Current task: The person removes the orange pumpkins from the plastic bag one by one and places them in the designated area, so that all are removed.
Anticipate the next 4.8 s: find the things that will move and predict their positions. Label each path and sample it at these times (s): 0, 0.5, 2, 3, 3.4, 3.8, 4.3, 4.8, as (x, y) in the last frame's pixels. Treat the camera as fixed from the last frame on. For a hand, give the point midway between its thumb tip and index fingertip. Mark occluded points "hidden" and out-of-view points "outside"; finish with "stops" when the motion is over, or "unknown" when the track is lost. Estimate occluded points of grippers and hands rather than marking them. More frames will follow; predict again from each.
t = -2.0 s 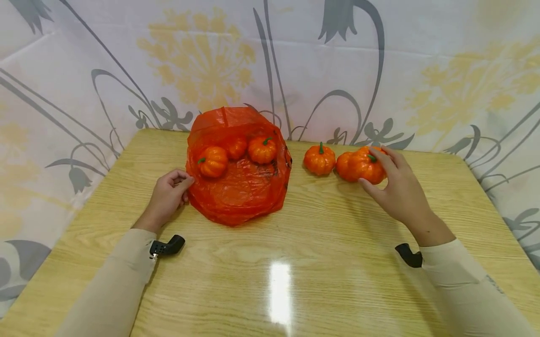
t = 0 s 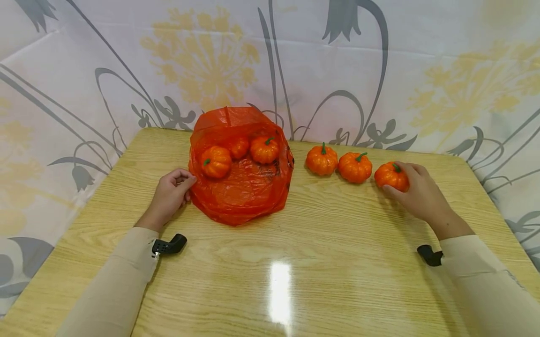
right hand: (389, 173) (387, 172) (387, 172) (360, 170) (345, 172) (332, 172) (313, 170) (302, 171)

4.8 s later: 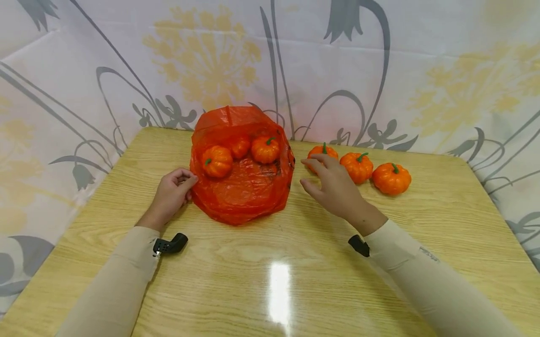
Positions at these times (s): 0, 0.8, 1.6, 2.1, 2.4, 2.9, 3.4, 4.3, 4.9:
small orange pumpkin: (265, 150) (265, 150) (265, 150) (265, 150) (265, 150) (264, 150) (264, 151) (257, 159) (261, 159)
right hand: (303, 171) (284, 163) (270, 157) (266, 152) (264, 151) (267, 150) (266, 155) (259, 161) (263, 164)

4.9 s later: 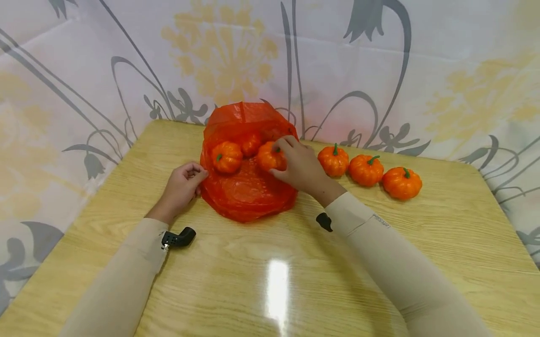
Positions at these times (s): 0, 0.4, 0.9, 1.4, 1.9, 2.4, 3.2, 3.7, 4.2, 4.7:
small orange pumpkin: (272, 157) (283, 164) (298, 174) (316, 183) (335, 186) (336, 192) stops
right hand: (274, 162) (284, 168) (297, 179) (316, 188) (334, 190) (335, 195) (340, 197) (342, 190) (311, 192) (270, 181)

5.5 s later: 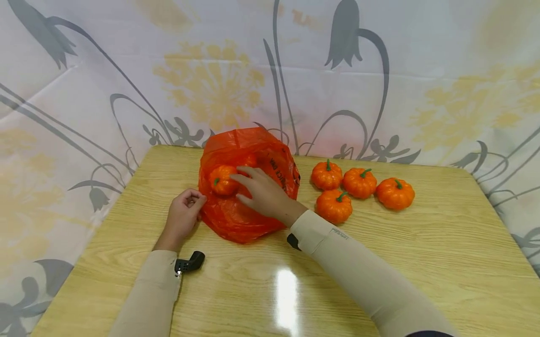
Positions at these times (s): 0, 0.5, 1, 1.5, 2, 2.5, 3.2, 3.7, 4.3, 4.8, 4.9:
small orange pumpkin: (224, 181) (224, 181) (224, 181) (224, 181) (228, 186) (239, 192) (267, 203) (291, 208) (321, 207) (348, 198) (353, 196)
right hand: (236, 186) (227, 182) (224, 183) (224, 182) (229, 187) (242, 193) (271, 205) (296, 212) (329, 212) (354, 203) (359, 202)

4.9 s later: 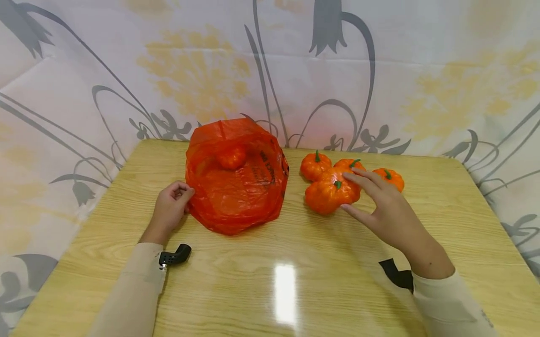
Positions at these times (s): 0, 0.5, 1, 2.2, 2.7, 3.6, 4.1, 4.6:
small orange pumpkin: (339, 187) (353, 184) (360, 190) (359, 202) stops
left hand: (197, 190) (198, 190) (198, 191) (198, 190) (198, 189) (198, 190) (201, 193) (181, 174)
right hand: (345, 193) (361, 188) (364, 191) (361, 201) (363, 201) (324, 196) (284, 191) (266, 191)

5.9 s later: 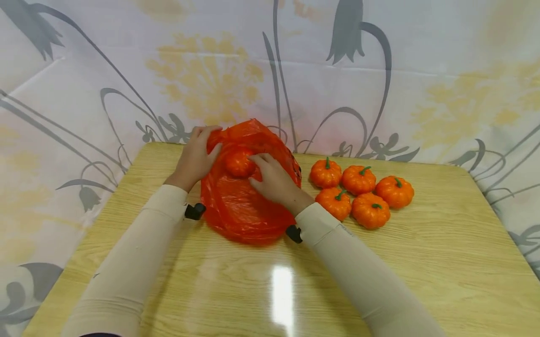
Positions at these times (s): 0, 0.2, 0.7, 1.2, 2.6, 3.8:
small orange pumpkin: (240, 163) (240, 163) (238, 163) (238, 163) (241, 165) (254, 184)
right hand: (251, 167) (247, 164) (242, 163) (240, 166) (239, 166) (254, 182)

